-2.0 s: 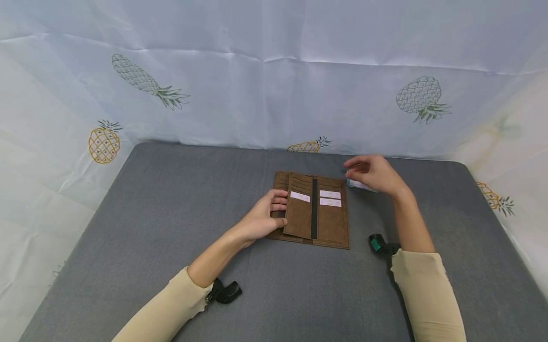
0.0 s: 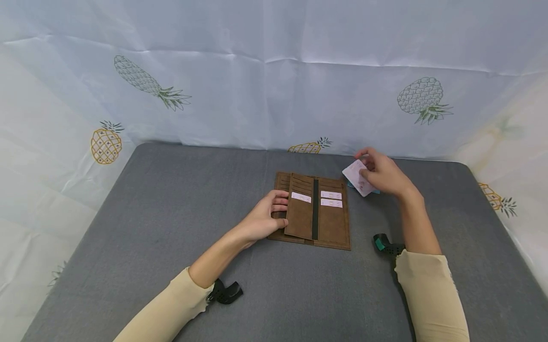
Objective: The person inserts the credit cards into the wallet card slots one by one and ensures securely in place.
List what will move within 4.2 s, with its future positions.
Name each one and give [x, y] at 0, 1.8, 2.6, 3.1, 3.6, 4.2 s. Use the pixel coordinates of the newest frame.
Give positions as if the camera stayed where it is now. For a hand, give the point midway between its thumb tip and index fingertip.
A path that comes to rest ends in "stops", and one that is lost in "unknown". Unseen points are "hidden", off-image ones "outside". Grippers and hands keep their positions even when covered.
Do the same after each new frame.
pink floral card: [360, 178] [318, 176] [312, 178] stops
right hand: [360, 163] [324, 165] [317, 167] [316, 167] [319, 170] [317, 172]

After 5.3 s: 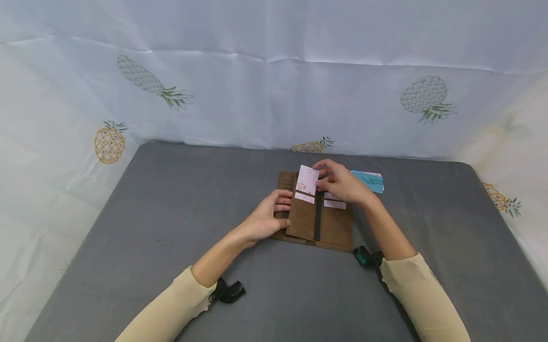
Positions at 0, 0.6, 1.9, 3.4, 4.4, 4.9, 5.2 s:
right hand: [315, 175] [313, 181] [311, 192] [351, 172] [360, 179] stops

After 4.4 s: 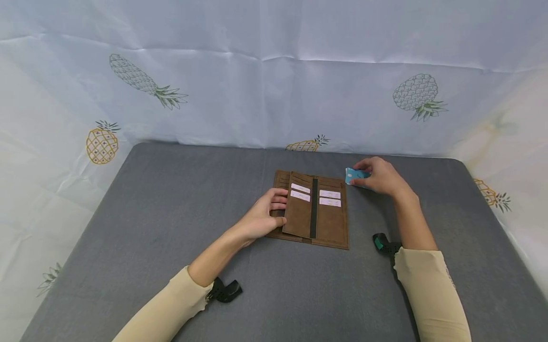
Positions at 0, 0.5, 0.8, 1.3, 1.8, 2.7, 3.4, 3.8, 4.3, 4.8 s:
blue VIP card: [360, 178] [360, 177] [360, 178] [361, 178] [361, 180] [347, 176] [337, 174] [334, 174] stops
right hand: [354, 176] [353, 177] [353, 177] [354, 176] [359, 167] [350, 160] [343, 161] [340, 161] [338, 162] [338, 165]

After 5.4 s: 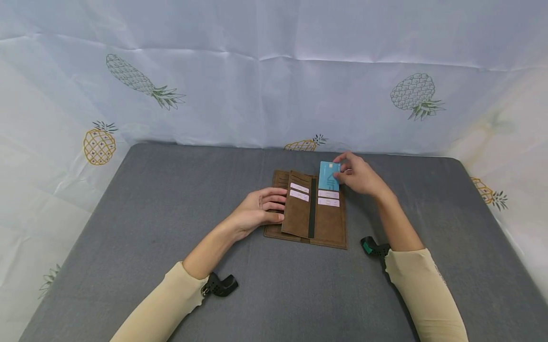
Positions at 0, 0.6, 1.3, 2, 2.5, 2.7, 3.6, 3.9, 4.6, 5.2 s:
blue VIP card: [330, 177] [329, 182] [329, 186] stops
right hand: [335, 168] [334, 179] [334, 185] [335, 188] [336, 181] [338, 178] [354, 174] [354, 177] [363, 169] [351, 159]

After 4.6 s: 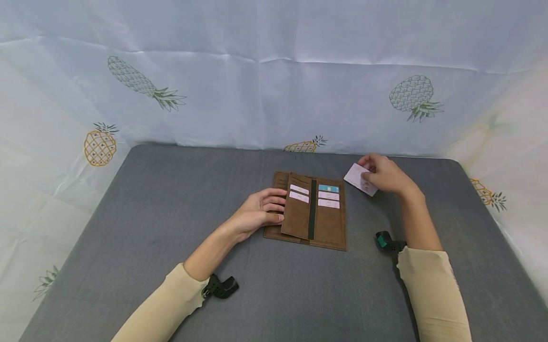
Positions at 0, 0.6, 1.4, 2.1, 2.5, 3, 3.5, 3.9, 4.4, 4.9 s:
pink floral card: [361, 180] [348, 173] [319, 169] [305, 168] [302, 170] [303, 172] [300, 178] stops
right hand: [362, 170] [351, 160] [324, 158] [309, 158] [306, 160] [306, 166] [303, 175] [303, 180] stops

